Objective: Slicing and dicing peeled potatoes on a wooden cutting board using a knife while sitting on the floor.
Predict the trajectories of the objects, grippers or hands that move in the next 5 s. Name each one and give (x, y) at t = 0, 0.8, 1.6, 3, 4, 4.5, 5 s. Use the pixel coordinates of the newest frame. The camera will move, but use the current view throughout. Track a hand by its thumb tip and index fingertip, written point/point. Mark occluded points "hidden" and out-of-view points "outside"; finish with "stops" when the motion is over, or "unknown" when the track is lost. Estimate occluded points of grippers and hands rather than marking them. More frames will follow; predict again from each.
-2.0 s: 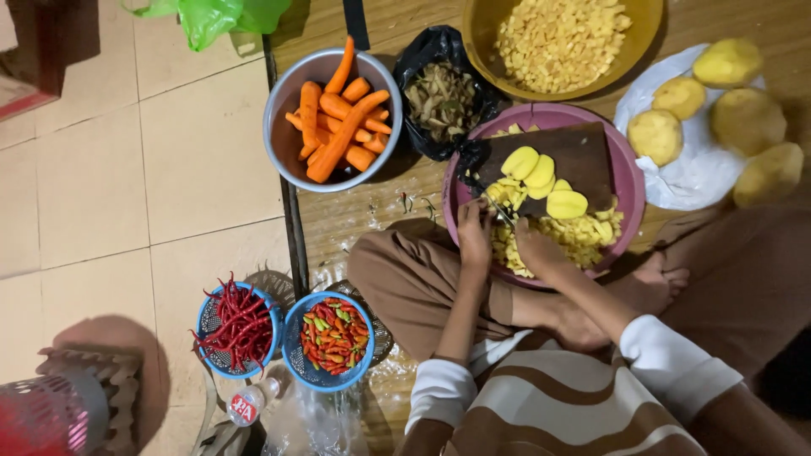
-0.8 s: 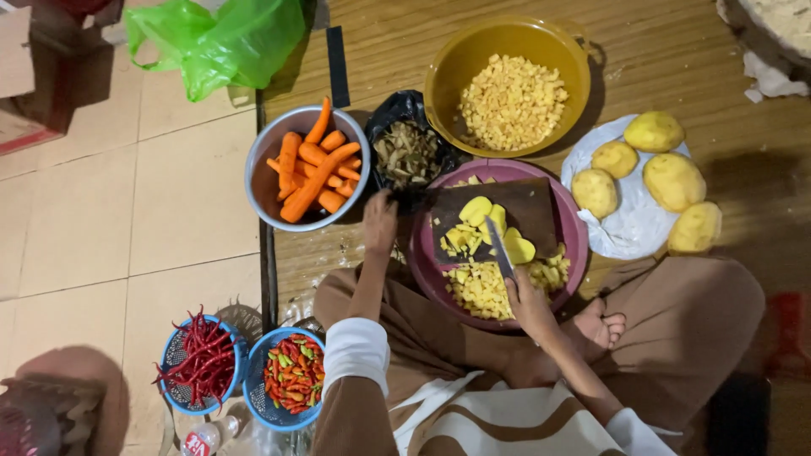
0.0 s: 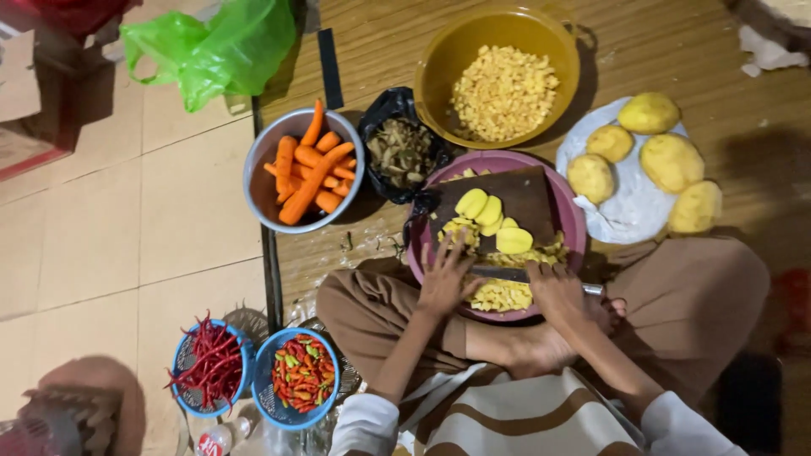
kitchen knife: (520, 275) (547, 253) (544, 254) (561, 234) (536, 238) (455, 236) (453, 239)
stack of potato slices: (513, 241) (513, 241) (513, 241) (514, 235) (446, 240) (443, 241) (439, 242)
bunch of diced potato pieces: (457, 236) (481, 267) hidden hidden hidden hidden hidden
left hand: (487, 280)/(475, 257) (482, 255)/(474, 240) (496, 266)/(472, 232) (496, 247)/(520, 228) (439, 245)/(439, 237) (428, 245)/(420, 255) (432, 246)/(420, 261)
right hand: (539, 277)/(536, 267) (581, 273)/(574, 259) (577, 273)/(576, 254) (585, 259)/(600, 242) (558, 266)/(563, 236) (482, 282)/(465, 249) (482, 284)/(462, 251)

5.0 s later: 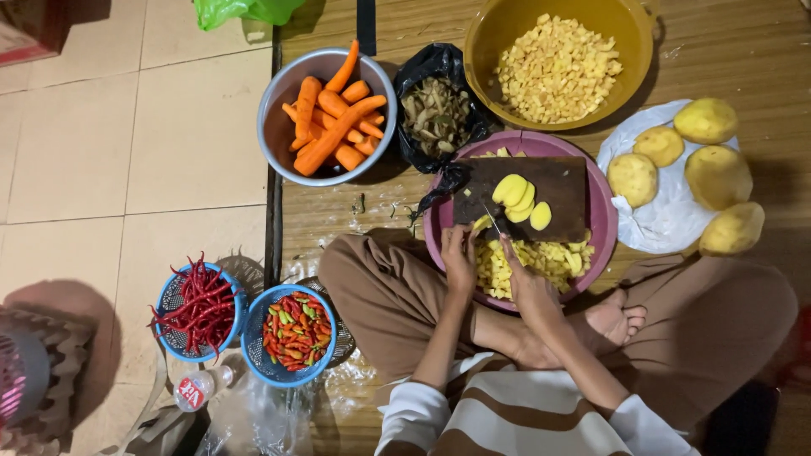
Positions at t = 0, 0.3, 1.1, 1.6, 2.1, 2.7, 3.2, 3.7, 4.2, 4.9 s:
kitchen knife: (494, 223) (495, 223) (492, 223) (487, 223) (491, 226) (487, 236) (480, 225) (483, 231) (485, 237) (571, 250)
left hand: (475, 228)/(460, 242) (469, 230)/(466, 230) (468, 223)/(460, 237) (471, 222)/(466, 232) (471, 229)/(468, 226) (469, 227)/(470, 225) (472, 227)/(468, 221) (470, 225)/(466, 224) (472, 225)/(464, 229) (468, 224)/(450, 212)
right hand: (516, 275)/(502, 237) (519, 274)/(507, 233) (511, 276)/(505, 239) (505, 271)/(497, 233) (514, 277)/(502, 238) (508, 280)/(503, 245) (501, 272)/(487, 236) (493, 281)/(490, 242) (505, 282)/(493, 251) (579, 293)/(579, 265)

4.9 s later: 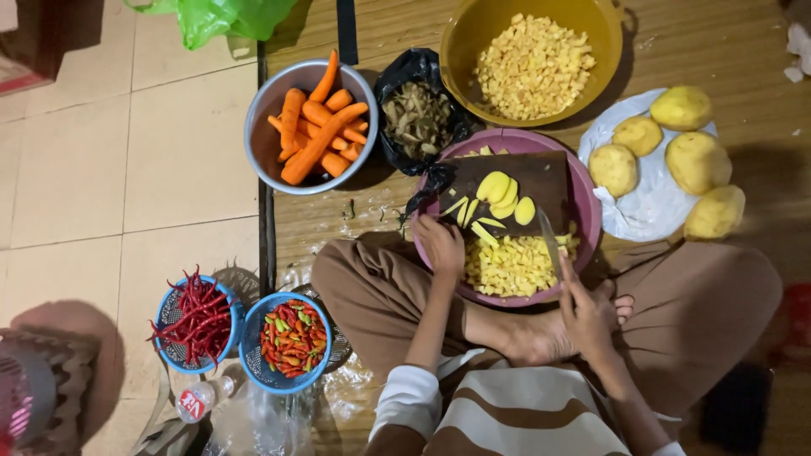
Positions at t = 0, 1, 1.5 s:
left hand: (453, 226)/(434, 215) (484, 242)/(483, 223) (462, 218)/(447, 211)

